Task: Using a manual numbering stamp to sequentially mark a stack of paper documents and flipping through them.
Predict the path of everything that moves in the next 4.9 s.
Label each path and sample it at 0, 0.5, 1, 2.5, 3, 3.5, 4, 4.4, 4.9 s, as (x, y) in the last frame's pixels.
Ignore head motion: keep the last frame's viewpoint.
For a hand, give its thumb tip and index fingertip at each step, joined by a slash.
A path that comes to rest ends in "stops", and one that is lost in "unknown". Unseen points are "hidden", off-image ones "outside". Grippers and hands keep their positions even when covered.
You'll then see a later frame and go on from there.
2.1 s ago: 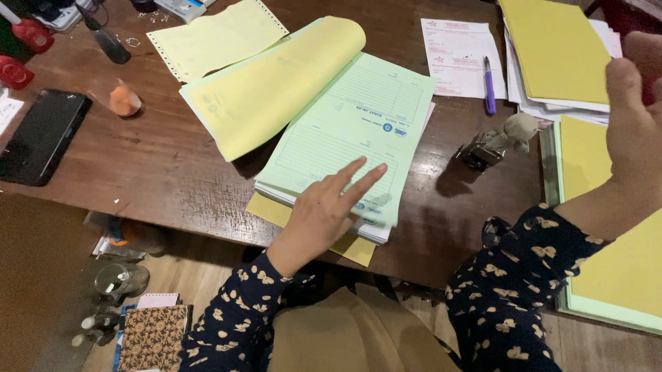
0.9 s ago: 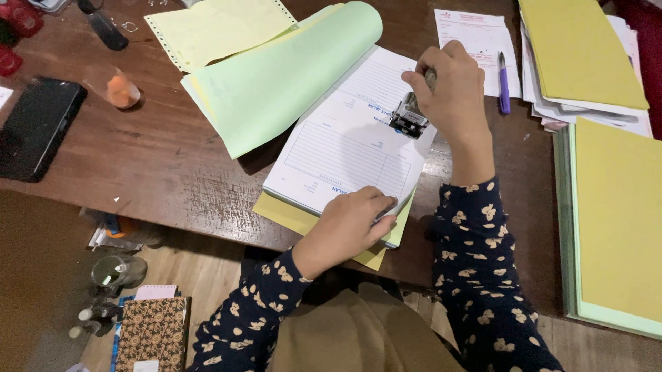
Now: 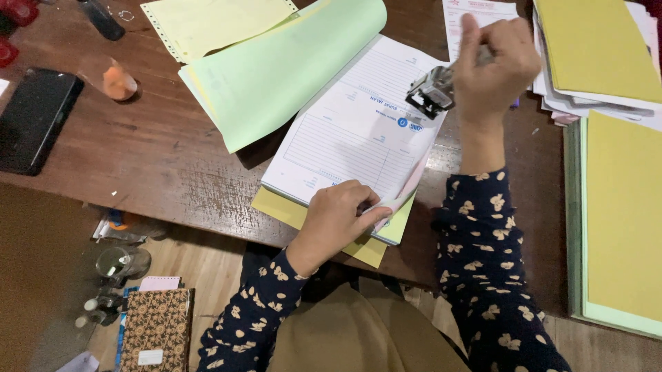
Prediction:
metal numbering stamp: (439, 87) (412, 102) (445, 82) (527, 100) (431, 147) (412, 112) (402, 114) (353, 77) (310, 63)
white form sheet with blue print: (354, 129) (349, 125) (343, 123) (296, 79) (279, 68) stops
pink form sheet: hidden (407, 152) (407, 126) (361, 128) stops
left hand: (389, 213)/(372, 206) (389, 214)/(387, 187) (392, 211)/(370, 210) (228, 140)/(203, 119) (416, 168)/(452, 192) (425, 145)/(432, 140) (409, 144)/(412, 142) (369, 112)/(376, 99) (335, 97)/(342, 80)
right hand: (462, 19)/(470, 54) (418, 37)/(432, 70) (471, 12)/(475, 52) (538, 49)/(567, 58) (428, 180)/(446, 187) (402, 184)/(407, 178) (439, 154)/(453, 146) (508, 73)/(534, 64) (519, 80)/(530, 74)

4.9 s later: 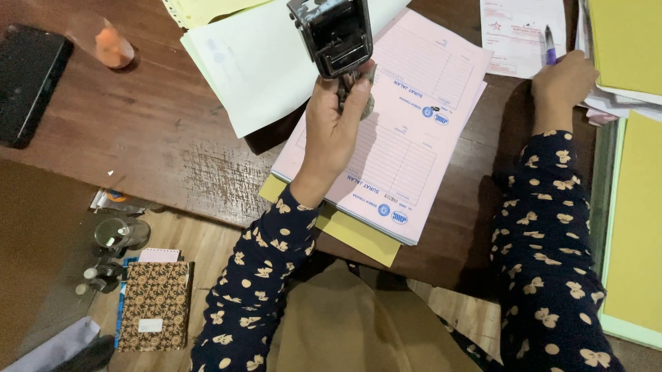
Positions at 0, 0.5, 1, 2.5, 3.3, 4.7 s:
metal numbering stamp: (339, 46) (349, 45) (351, 50) (442, 113) (400, 122) (397, 115)
white receipt with red print: (520, 33) (526, 28) (588, 29) (405, 138) stops
purple pen: (550, 48) (569, 36) hidden (536, 159) stops
left hand: (362, 86)/(371, 66) (368, 91)/(373, 69) (368, 93)/(376, 72) (410, 145)/(437, 79) (407, 147)/(398, 75) (401, 138)/(399, 92)
right hand: (553, 69)/(566, 64) (539, 57)/(585, 52) (609, 39)/(628, 39) (405, 151)/(446, 92) (411, 150)/(417, 137) (435, 149)/(438, 141)

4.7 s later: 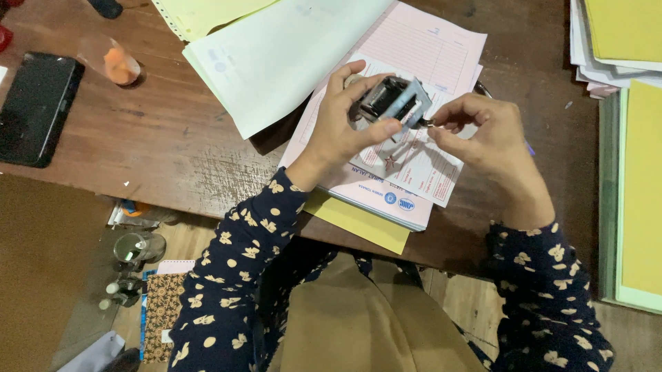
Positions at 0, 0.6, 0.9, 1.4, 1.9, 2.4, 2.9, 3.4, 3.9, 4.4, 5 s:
metal numbering stamp: (387, 101) (388, 101) (377, 91) (171, 162) (166, 139) stops
purple pen: (507, 119) (507, 119) (507, 119) (492, 123) (527, 92) (582, 76) (640, 89) (506, 174) (422, 124) (393, 106) (393, 107)
small black ink pad holder: (423, 123) (422, 126) (424, 127) (424, 127) (424, 127) (413, 119) (399, 110) (378, 139) (385, 140) stops
left hand: (392, 124)/(389, 81) (406, 134)/(388, 87) (399, 123)/(377, 74) (231, 168)/(173, 142) (252, 151)/(176, 101) (410, 119)/(412, 121) (400, 95)/(399, 103) (376, 129)/(371, 137) (376, 130)/(373, 138) (376, 128)/(372, 139) (374, 132)/(369, 143)
right hand: (429, 134)/(432, 126) (429, 137)/(437, 125) (478, 115)/(500, 102) (504, 130)/(513, 117) (537, 102)/(540, 99) (548, 93)/(551, 84) (542, 99)/(548, 79) (478, 144)/(489, 143) (465, 147)/(472, 151) (459, 146)/(465, 149) (468, 141)/(475, 143)

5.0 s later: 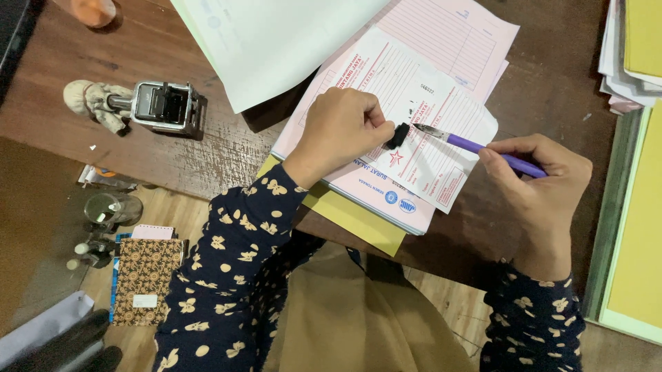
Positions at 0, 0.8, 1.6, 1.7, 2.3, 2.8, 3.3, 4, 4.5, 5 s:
purple pen: (478, 149) (475, 156) (474, 161) (473, 161) (472, 163) (463, 156) (448, 164) (454, 152) (457, 156) (467, 139)
small black ink pad holder: (395, 135) (395, 136) (396, 136) (396, 136) (396, 136) (396, 137) (395, 137) (398, 120) (401, 121) (406, 124)
small black ink pad: (399, 135) (398, 136) (398, 137) (398, 137) (397, 137) (397, 138) (397, 138) (401, 122) (404, 123) (409, 126)
left hand: (384, 124)/(376, 136) (383, 125)/(374, 138) (381, 125)/(374, 139) (382, 125)/(373, 139) (384, 126)/(376, 138) (383, 125)/(376, 137) (384, 125)/(376, 137) (391, 112)/(377, 122) (393, 113)/(380, 123) (399, 120)/(384, 129)
right hand: (485, 148)/(492, 152) (483, 153)/(489, 158) (481, 158)/(487, 163) (480, 158)/(485, 164) (477, 163)/(483, 166) (469, 157)/(469, 155) (457, 172)/(457, 165) (467, 170)/(466, 155) (467, 173)/(465, 162) (476, 158)/(474, 146)

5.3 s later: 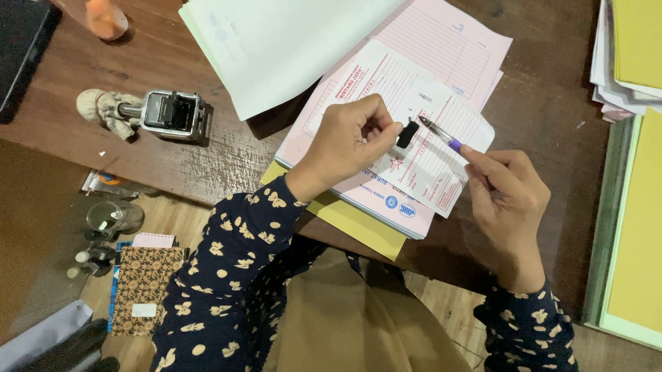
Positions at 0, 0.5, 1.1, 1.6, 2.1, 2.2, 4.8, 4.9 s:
purple pen: (457, 147) (454, 152) (440, 159) (451, 154) (488, 154) (525, 129) (537, 192) (537, 192)
small black ink pad holder: (404, 134) (400, 131) (397, 128) (400, 129) (394, 122) (391, 116) (515, 176) (515, 176)
small black ink pad: (408, 134) (404, 132) (400, 129) (403, 130) (398, 122) (394, 117) (517, 180) (517, 180)
left hand: (399, 128)/(386, 137) (394, 122)/(378, 132) (390, 117)/(374, 128) (393, 121)/(377, 133) (386, 114)/(370, 126) (382, 108)/(366, 120) outside outside
right hand: (474, 163)/(467, 152) (474, 166)/(469, 155) (462, 175)/(454, 163) (466, 169)/(464, 159) (485, 169)/(489, 151) (524, 152)/(528, 142) unknown

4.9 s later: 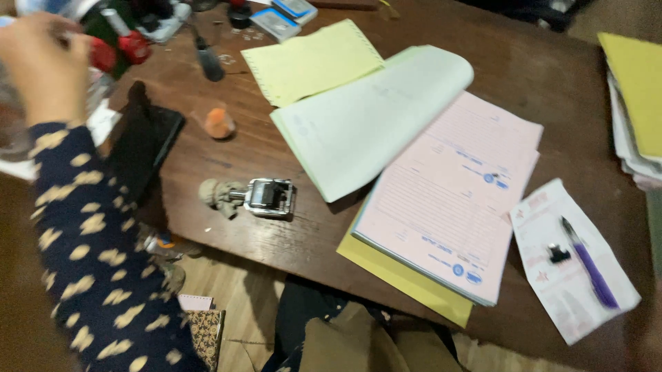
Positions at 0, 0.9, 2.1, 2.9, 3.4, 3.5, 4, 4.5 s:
red correction fluid bottle: (95, 52) (531, 298) (547, 172) stops
white bottle cap: hidden (483, 288) (493, 340) stops
left hand: (89, 46)/(84, 38) (492, 297)/(483, 274) (502, 344)/(481, 331) stops

